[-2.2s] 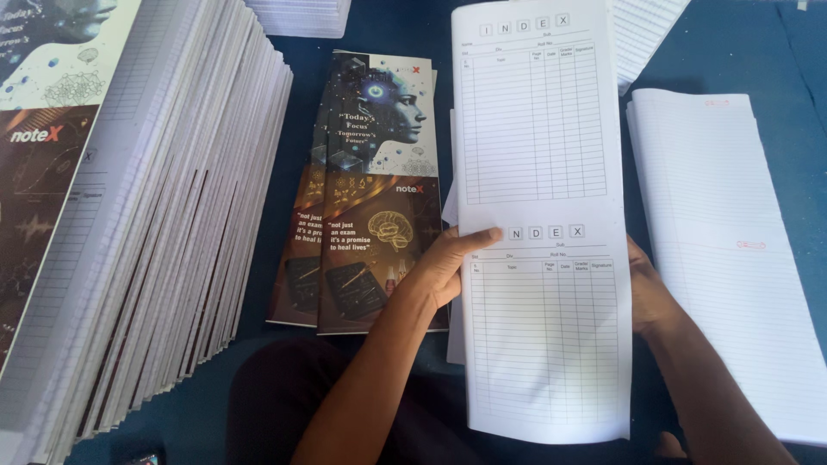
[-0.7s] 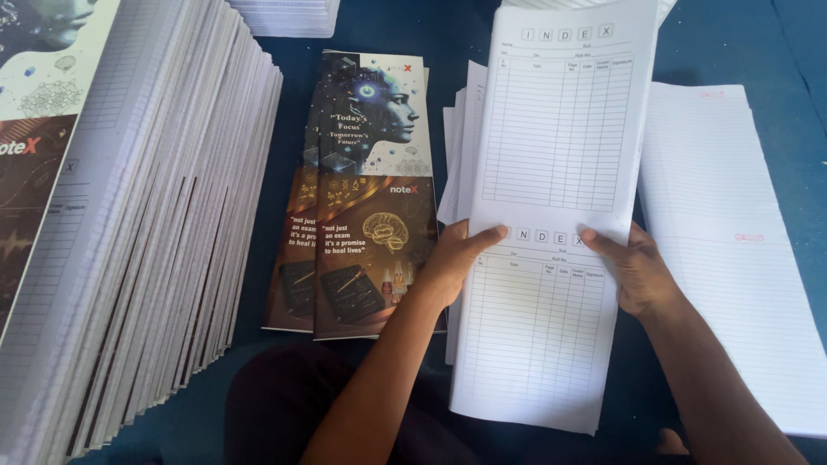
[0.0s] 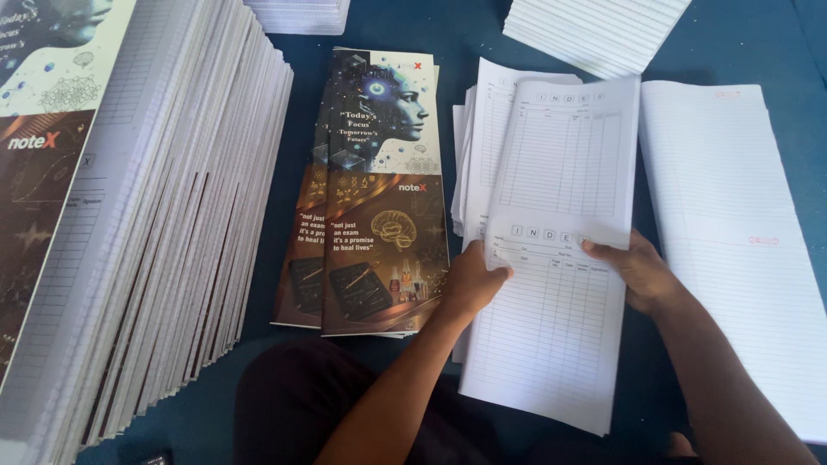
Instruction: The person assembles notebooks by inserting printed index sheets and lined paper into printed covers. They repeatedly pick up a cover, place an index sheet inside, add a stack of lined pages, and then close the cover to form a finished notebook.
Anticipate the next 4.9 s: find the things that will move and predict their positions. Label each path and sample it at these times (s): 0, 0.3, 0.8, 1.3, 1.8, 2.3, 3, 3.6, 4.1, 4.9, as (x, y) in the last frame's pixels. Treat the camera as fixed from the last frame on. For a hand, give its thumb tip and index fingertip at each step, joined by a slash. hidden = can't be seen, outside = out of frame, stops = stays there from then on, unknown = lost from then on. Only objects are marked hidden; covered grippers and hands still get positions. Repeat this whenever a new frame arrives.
folded bundle of lined pages with index sheet: (553, 238) (551, 241) (551, 239) (547, 241) (547, 243) (544, 242) (548, 243) (637, 227) (619, 220) hidden
printed noteX notebook cover: (385, 176) (385, 176) (373, 174) (366, 169) (367, 171) (362, 159) (363, 164) (459, 195) (483, 195) (568, 225)
left hand: (510, 271)/(492, 257) (488, 261)/(476, 253) (447, 248)/(400, 209) (418, 240)/(394, 206) (424, 268)/(410, 212) (405, 250)/(405, 195) (409, 240)/(371, 159) (497, 282)/(465, 199) (528, 287)/(508, 215) (631, 379)/(626, 295)
right hand: (579, 244)/(591, 226) (579, 247)/(585, 233) (578, 248)/(583, 234) (577, 246)/(580, 234) (575, 248)/(576, 237) (573, 251)/(576, 234) (577, 249)/(579, 231) (664, 234)/(678, 199) (653, 226)/(668, 192) (598, 228)/(600, 205)

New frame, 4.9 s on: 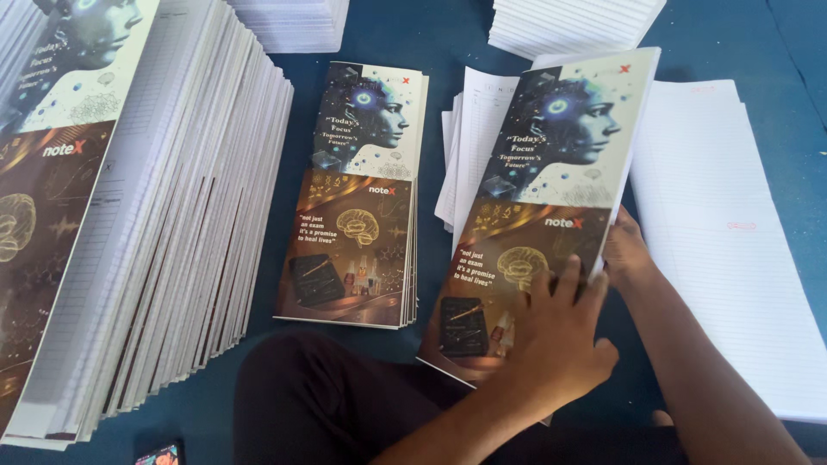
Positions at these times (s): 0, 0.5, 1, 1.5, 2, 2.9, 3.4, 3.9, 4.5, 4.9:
printed noteX notebook cover: (543, 207) (549, 204) (546, 196) (542, 188) (543, 190) (543, 190) (543, 190) (541, 187) (522, 216) (523, 208)
left hand: (607, 348)/(599, 269) (471, 191)/(461, 176) (468, 197)/(469, 175) (464, 193)/(463, 170) (463, 196)/(463, 172) (467, 193)/(466, 169) (491, 199)/(487, 179) (490, 198)/(485, 184) (485, 213)/(480, 207) (473, 251)/(467, 228)
right hand: (581, 215)/(583, 194) (593, 204)/(589, 184) (592, 208)/(586, 193) (586, 217)/(584, 199) (589, 213)/(586, 200) (586, 213)/(582, 198) (577, 224)/(574, 206) (600, 199)/(593, 178) (551, 245)/(551, 247) (556, 238)/(555, 236)

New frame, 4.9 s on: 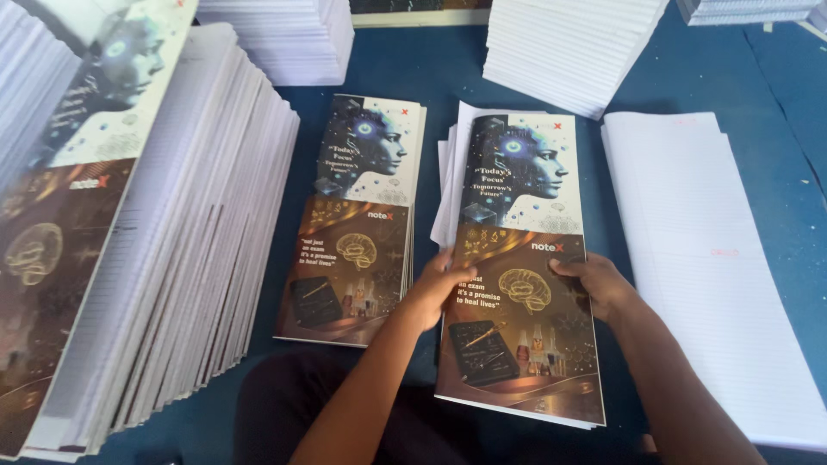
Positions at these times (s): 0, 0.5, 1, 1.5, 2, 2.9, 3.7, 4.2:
printed noteX notebook cover: (521, 234) (512, 242) (501, 235) (333, 129) outside outside (2, 221) outside
left hand: (473, 276)/(467, 253) (465, 296)/(461, 279) (447, 282)/(446, 264) (299, 200)/(306, 174) outside outside/(7, 258) (44, 275)/outside (39, 277)/(27, 233)
right hand: (553, 263)/(553, 261) (549, 305)/(545, 299) (540, 328)/(536, 306) (427, 262)/(426, 223) (95, 279)/(124, 231) (73, 322)/(131, 297) (84, 333)/(168, 275) (68, 343)/(131, 228)

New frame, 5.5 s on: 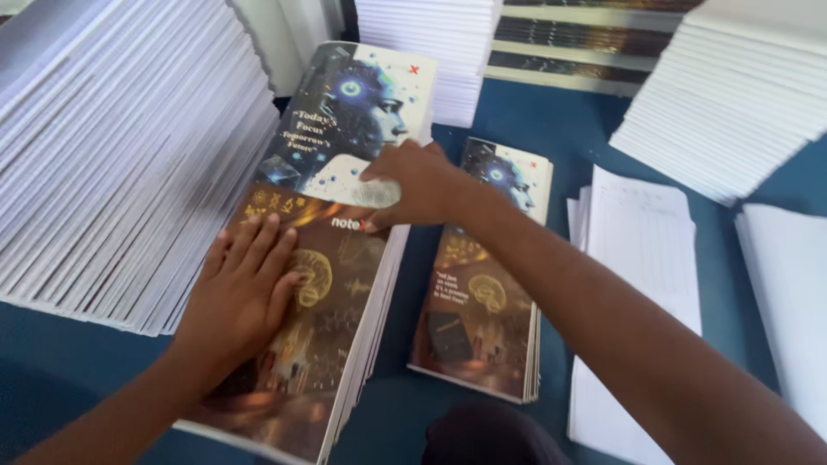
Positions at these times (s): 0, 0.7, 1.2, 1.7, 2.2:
printed noteX notebook cover: (323, 203) (335, 167) stops
left hand: (293, 275)/(288, 229) (316, 304)/(297, 246) (312, 289)/(304, 244) (327, 312)/(323, 272) (321, 300)/(314, 263)
right hand: (378, 223)/(371, 183) (397, 168)/(378, 112) (410, 174)/(383, 125) (434, 197)/(399, 151) (428, 183)/(398, 143)

